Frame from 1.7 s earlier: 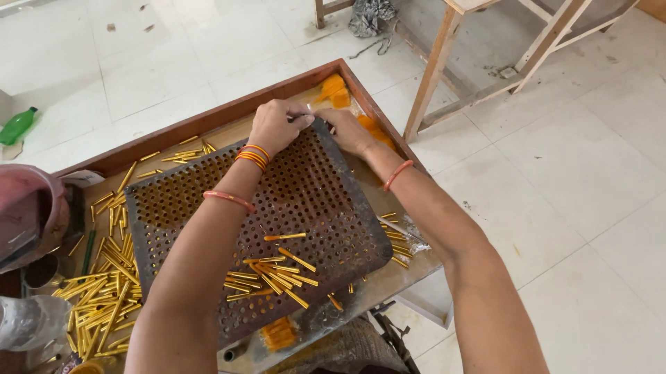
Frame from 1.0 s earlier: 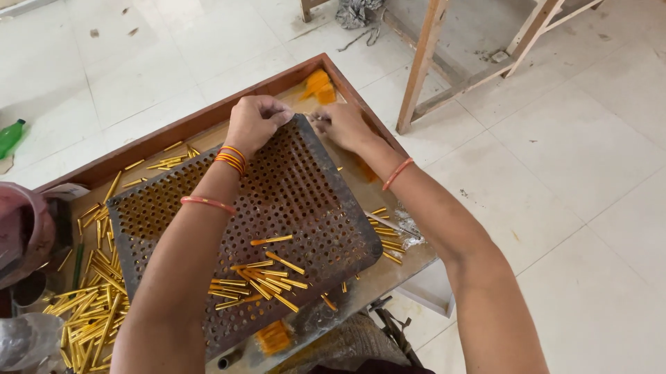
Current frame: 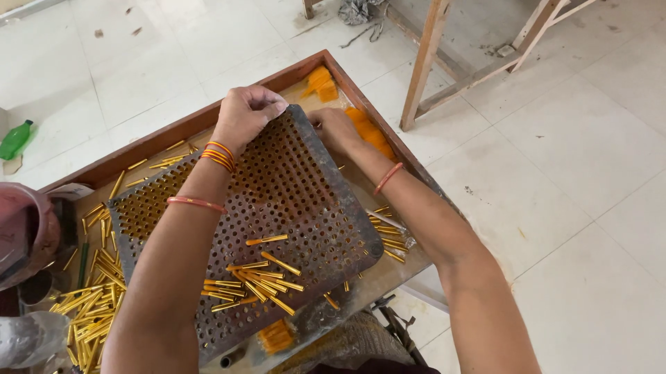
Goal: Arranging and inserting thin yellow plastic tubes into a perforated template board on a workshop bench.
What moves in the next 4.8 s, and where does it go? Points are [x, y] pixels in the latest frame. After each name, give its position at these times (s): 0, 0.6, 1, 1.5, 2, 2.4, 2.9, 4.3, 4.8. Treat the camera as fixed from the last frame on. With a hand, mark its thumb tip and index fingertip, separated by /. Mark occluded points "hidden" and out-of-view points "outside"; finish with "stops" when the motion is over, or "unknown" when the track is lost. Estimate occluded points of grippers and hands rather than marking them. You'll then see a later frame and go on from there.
right hand: [309, 129]/[304, 124] [308, 133]/[302, 128] [310, 132]/[304, 125] [307, 128]/[300, 124] [301, 132]/[292, 122] [291, 131]/[283, 128] [294, 125]/[289, 132] [303, 131]/[300, 129] [303, 127]/[296, 123]

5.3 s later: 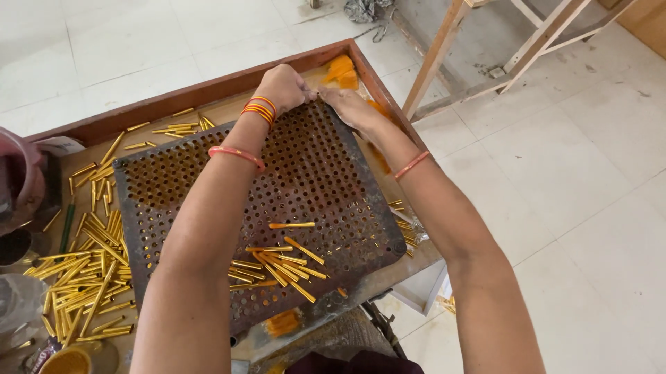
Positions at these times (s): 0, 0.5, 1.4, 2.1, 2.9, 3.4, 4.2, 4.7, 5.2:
dark perforated template board: [258, 211] [247, 210] [267, 222] [271, 231] [276, 210] [293, 185] [231, 225] [217, 220] [198, 251]
left hand: [315, 98]/[303, 95] [313, 96]/[302, 95] [324, 100]/[309, 99] [327, 104]/[311, 105] [330, 93]/[308, 92] [241, 99]/[217, 64] outside/[96, 350] outside/[94, 344] outside/[79, 358]
right hand: [319, 89]/[311, 105] [323, 92]/[314, 106] [326, 93]/[323, 115] [329, 100]/[329, 121] [328, 91]/[322, 102] [331, 80]/[322, 83] [356, 184]/[355, 178] [358, 176]/[355, 172] [409, 243]/[404, 232]

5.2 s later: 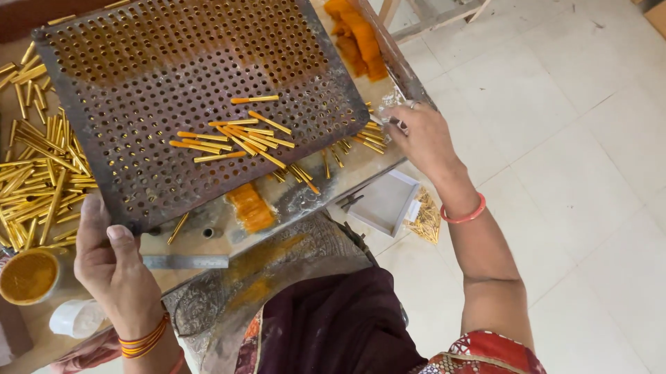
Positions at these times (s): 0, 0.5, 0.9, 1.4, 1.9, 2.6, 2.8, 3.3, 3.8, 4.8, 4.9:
thin white stick tool: [383, 122] [401, 115] [281, 273] outside outside stops
gold tube with orange tip: [255, 100] [255, 100] [255, 100] [255, 100] [255, 100] [284, 63] [272, 57] [264, 59] hidden hidden hidden
gold tube with orange tip: hidden hidden hidden hidden hidden hidden hidden [199, 103] [225, 88] [277, 56] [271, 58]
left hand: [120, 228]/[93, 199] [134, 304]/[103, 297] [269, 294]/[255, 262] outside [192, 223]/[187, 185] [208, 157]/[213, 112] [205, 155]/[209, 104] [192, 122]/[172, 76] [204, 107]/[167, 37] [194, 90]/[181, 54] [200, 93]/[194, 67]
right hand: [390, 126]/[385, 116] [403, 130]/[404, 106] [305, 264]/[290, 260] [296, 252]/[293, 233] [308, 160]/[307, 151] [294, 61]/[286, 49] [284, 46]/[276, 36] [268, 46]/[268, 38] [253, 79]/[246, 73] [288, 50]/[285, 40] [284, 49]/[281, 39]

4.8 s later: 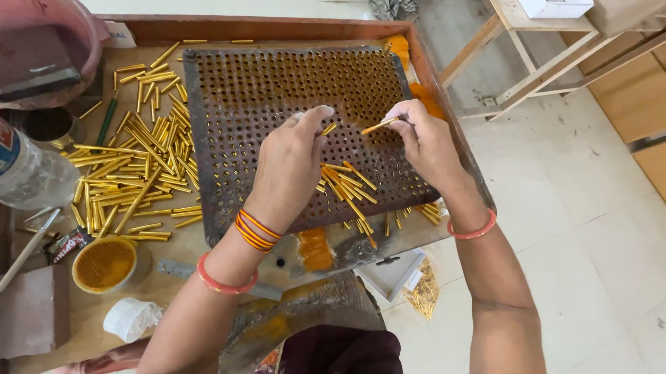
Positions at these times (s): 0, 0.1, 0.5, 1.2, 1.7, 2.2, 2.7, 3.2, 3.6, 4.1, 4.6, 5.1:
gold tube with orange tip: [329, 129] [329, 133] [335, 138] [371, 138] hidden hidden hidden hidden hidden hidden hidden hidden
gold tube with orange tip: hidden hidden hidden hidden [360, 171] [379, 146] [375, 141] hidden hidden hidden hidden hidden
gold tube with orange tip: hidden hidden hidden hidden hidden [334, 135] [339, 137] [368, 122] [362, 118] hidden hidden hidden
gold tube with orange tip: hidden hidden hidden hidden hidden [347, 174] [347, 174] [347, 174] [347, 174] [346, 172] [370, 128] hidden
left hand: [318, 138]/[325, 110] [320, 141]/[327, 121] [325, 147]/[326, 112] [340, 165]/[342, 157] [330, 159]/[345, 128] [318, 145]/[330, 103] [324, 147]/[330, 103] [311, 154]/[322, 132] [316, 168]/[321, 160] [318, 168]/[322, 159] [314, 154]/[321, 134] [317, 139]/[320, 103]
right hand: [392, 123]/[394, 115] [389, 121]/[391, 114] [355, 139]/[368, 123] [381, 129]/[385, 123] [378, 181]/[382, 171] [395, 143]/[396, 133] [397, 138]/[389, 126] [378, 126]/[375, 117] [372, 111]/[374, 103] [358, 170]/[359, 160] [381, 125]/[384, 116] [357, 124]/[372, 120]

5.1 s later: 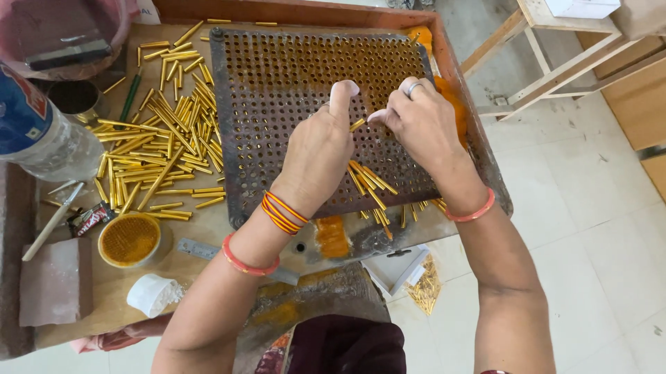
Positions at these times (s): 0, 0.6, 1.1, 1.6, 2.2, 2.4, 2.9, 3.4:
gold tube with orange tip: [357, 125] [390, 121] hidden hidden hidden hidden hidden hidden
gold tube with orange tip: hidden [358, 115] [381, 129] [381, 133] hidden hidden hidden hidden
gold tube with orange tip: hidden hidden hidden [381, 182] [387, 148] [390, 111] [368, 84] hidden
gold tube with orange tip: hidden hidden hidden hidden hidden hidden [341, 120] [355, 106]
left hand: [339, 128]/[347, 90] [345, 129]/[351, 76] [355, 136]/[365, 89] [348, 187]/[351, 172] [344, 171]/[345, 163] [341, 178]/[341, 162] [332, 124]/[328, 107] [333, 117]/[329, 62]
right hand: [378, 115]/[394, 111] [405, 119]/[406, 110] [389, 137]/[384, 123] [392, 126]/[401, 118] [398, 163]/[401, 155] [404, 114]/[404, 101] [379, 74]/[385, 67] [368, 106]/[362, 96]

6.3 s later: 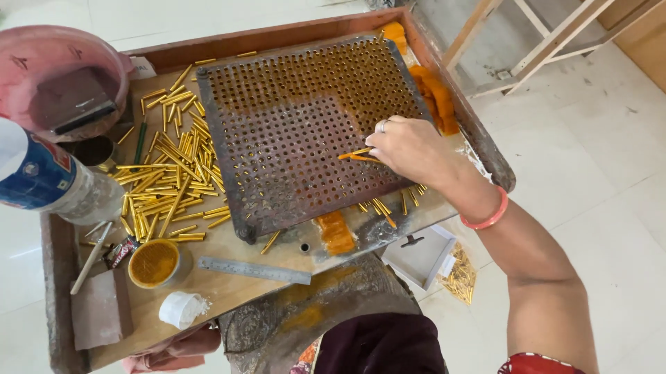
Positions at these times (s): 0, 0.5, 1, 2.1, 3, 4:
gold tube with orange tip: [356, 153] [364, 106] hidden hidden hidden hidden
gold tube with orange tip: [367, 159] [367, 159] [367, 159] [357, 106] hidden hidden
right hand: [372, 153]/[375, 146] [372, 102]/[374, 93] [343, 102]/[366, 91] [370, 98]/[370, 90] [464, 184]/[464, 170] [413, 192]/[427, 167]

